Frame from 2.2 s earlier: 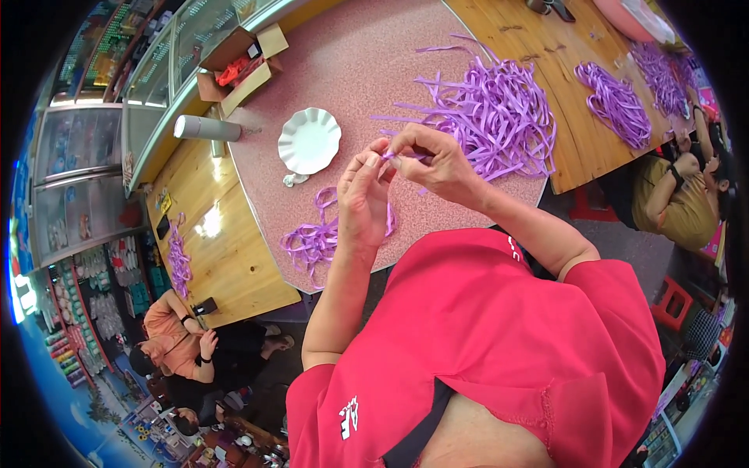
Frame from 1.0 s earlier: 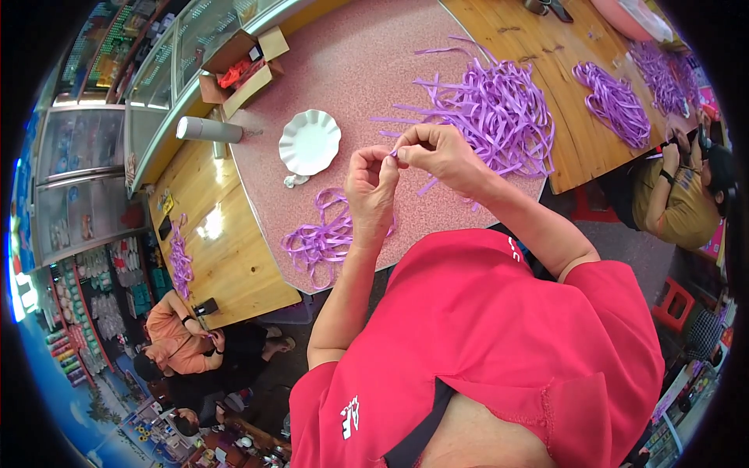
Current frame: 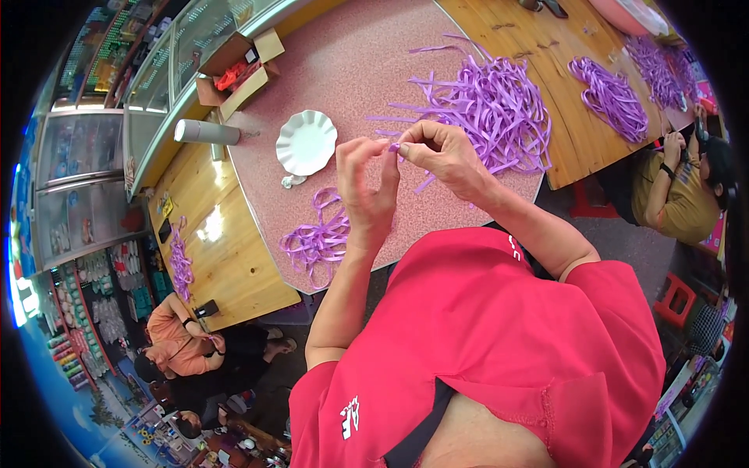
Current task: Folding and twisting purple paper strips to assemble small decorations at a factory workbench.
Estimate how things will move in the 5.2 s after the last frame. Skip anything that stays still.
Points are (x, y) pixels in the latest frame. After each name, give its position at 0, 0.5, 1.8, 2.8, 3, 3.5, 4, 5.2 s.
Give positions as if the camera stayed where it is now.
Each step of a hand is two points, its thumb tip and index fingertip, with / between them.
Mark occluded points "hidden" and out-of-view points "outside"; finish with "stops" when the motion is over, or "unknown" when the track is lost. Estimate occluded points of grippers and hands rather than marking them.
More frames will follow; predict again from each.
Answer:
purple ribbon strip: (394, 147) (403, 154) (395, 153) (400, 155) (401, 161) (383, 173) (395, 160) (395, 150)
left hand: (394, 154)/(384, 145) (398, 160)/(397, 148) (388, 156)/(384, 153) (388, 160)/(395, 168) (375, 164)/(386, 179) (377, 167)/(380, 174) (321, 161)/(307, 157) (387, 148)/(394, 153)
right hand: (402, 150)/(401, 150) (405, 145)/(405, 153) (405, 153)/(402, 156) (415, 150)/(412, 153) (419, 158)/(418, 158) (391, 172)/(391, 170) (397, 158)/(402, 159) (403, 151)/(400, 145)

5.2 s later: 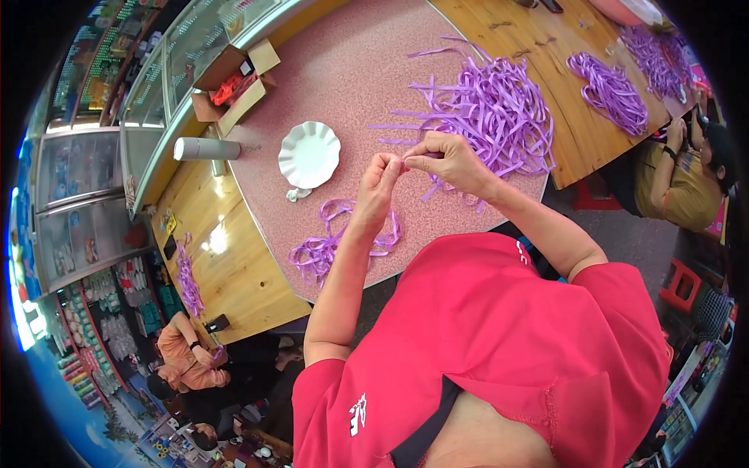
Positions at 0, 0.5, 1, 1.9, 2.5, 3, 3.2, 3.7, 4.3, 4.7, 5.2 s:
left hand: (394, 160)/(401, 165) (399, 162)/(408, 175) (404, 184)/(401, 177) (393, 177)/(396, 173) (404, 182)/(401, 174) (399, 176)/(396, 175) (400, 175)/(396, 171) (404, 175)/(397, 168) (401, 170)/(396, 171) (394, 170)/(394, 168) (402, 173)/(403, 169)
right hand: (411, 163)/(407, 156) (416, 168)/(413, 164) (417, 155)/(413, 153) (410, 179)/(407, 175) (419, 187)/(413, 178) (415, 176)/(414, 168) (410, 169)/(411, 170) (413, 162)/(408, 168) (412, 162)/(409, 170) (413, 173)/(409, 170) (416, 164)/(411, 161)

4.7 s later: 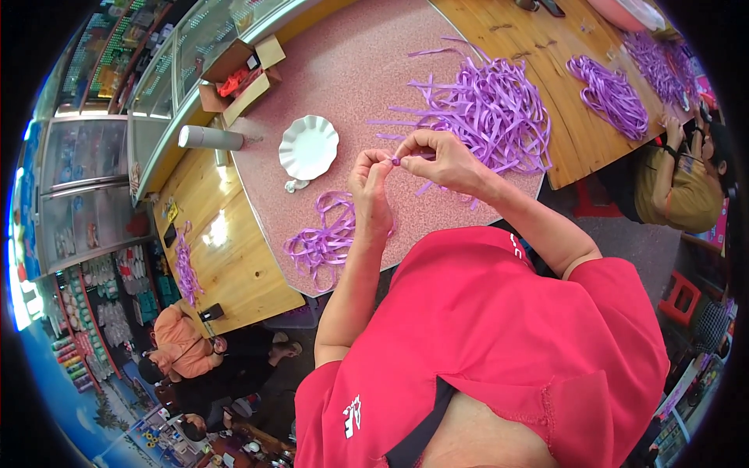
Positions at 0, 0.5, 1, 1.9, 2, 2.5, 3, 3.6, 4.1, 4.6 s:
purple ribbon strip: (396, 161) (398, 155) (399, 144) (402, 145) (400, 152) (398, 174) (416, 153) (409, 155) (412, 146) (399, 159)
left hand: (385, 159)/(384, 157) (392, 162)/(393, 158) (400, 153)/(392, 143) (399, 156)/(398, 138) (391, 159)/(395, 144) (387, 186)/(389, 188) (394, 162)/(390, 138) (407, 156)/(405, 173) (413, 158)/(412, 136) (391, 155)/(395, 178)
right hand: (403, 161)/(399, 160) (405, 153)/(401, 151) (407, 138)/(403, 144) (402, 147)/(398, 154) (404, 163)/(408, 168) (415, 172)/(414, 173) (434, 150)/(437, 156) (417, 160)/(409, 158) (413, 154)/(413, 157) (409, 160)/(409, 159)

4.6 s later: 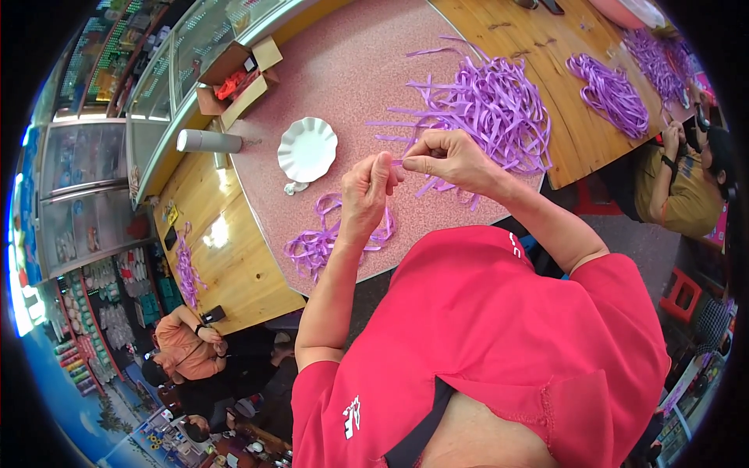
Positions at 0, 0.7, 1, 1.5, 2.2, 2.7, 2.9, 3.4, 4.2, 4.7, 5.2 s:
purple ribbon strip: (398, 163) (386, 157) (394, 156) (388, 154) (384, 153) (387, 156) (389, 152) (394, 146) (386, 151) stops
left hand: (390, 159)/(394, 182) (374, 177)/(369, 179) (393, 169)/(387, 166) (395, 171)/(390, 167) (386, 162)/(380, 153) (387, 161)/(380, 160) (390, 162)/(380, 158) (390, 157)/(389, 153) (382, 156)/(380, 157) (378, 155)/(373, 151) (385, 161)/(384, 153)
right hand: (408, 164)/(407, 163) (401, 153)/(398, 150) (401, 153)/(403, 166) (393, 153)/(394, 160) (401, 161)/(393, 152) (396, 158)/(395, 150) (397, 150)/(395, 154) (401, 140)/(409, 151) (397, 156)/(391, 151) (399, 154)/(391, 145) (398, 156)/(396, 149)

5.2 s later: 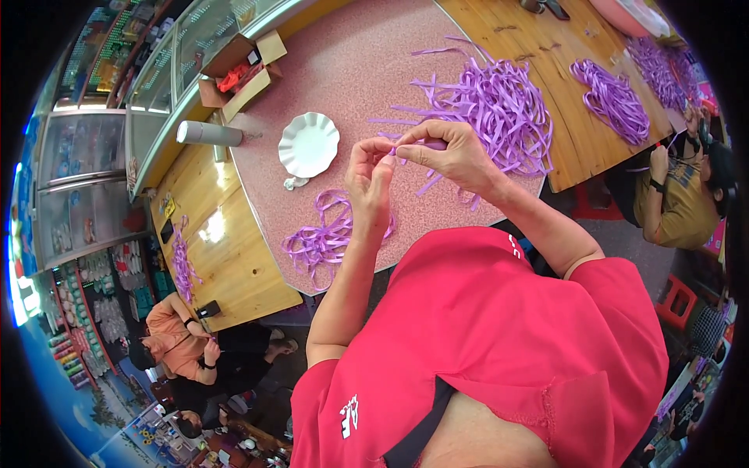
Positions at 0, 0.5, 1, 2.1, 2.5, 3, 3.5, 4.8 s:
purple ribbon strip: (394, 151) (396, 148) (403, 150) (399, 172) (391, 168) (384, 181) (409, 174) (355, 174)
left hand: (389, 157)/(389, 149) (395, 155)/(388, 150) (398, 156)/(392, 152) (395, 182)/(389, 182) (349, 184)/(360, 197) (297, 203)/(314, 217) (380, 190)/(354, 160) (235, 233)/(243, 238)
right hand: (403, 152)/(401, 145) (407, 149)/(402, 144) (409, 150)/(407, 149) (416, 167)/(420, 162) (431, 167)/(429, 164) (454, 166)/(453, 168) (434, 156)/(437, 166) (495, 120)/(497, 128)

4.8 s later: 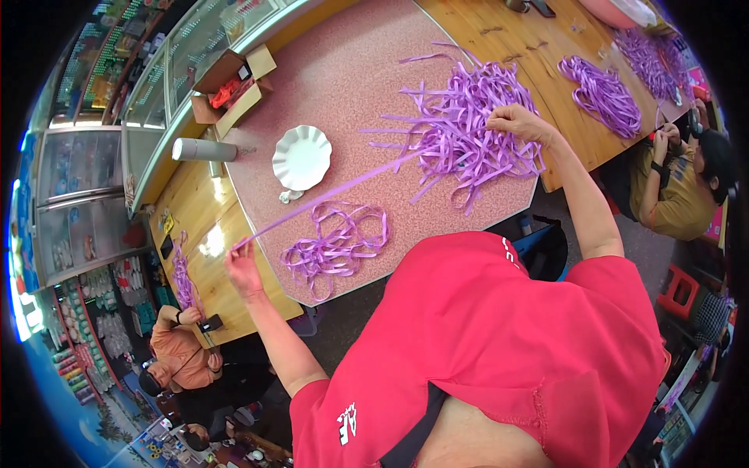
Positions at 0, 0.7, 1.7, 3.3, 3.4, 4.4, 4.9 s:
purple ribbon strip: (349, 185) (409, 191) (419, 154) (400, 146) (399, 148) (398, 152) (397, 164)
left hand: (235, 246)/(242, 250) (338, 205)/(342, 200) (412, 156)/(430, 132) (405, 164)/(411, 166) (409, 166)/(413, 170) (384, 170)/(384, 159) (395, 172)/(393, 163)
right hand: (486, 125)/(488, 132) (468, 135)/(457, 134) (442, 152)/(428, 149) (411, 149)/(400, 140) (405, 152)/(394, 144) (415, 148)/(406, 136) (414, 160)/(403, 152)

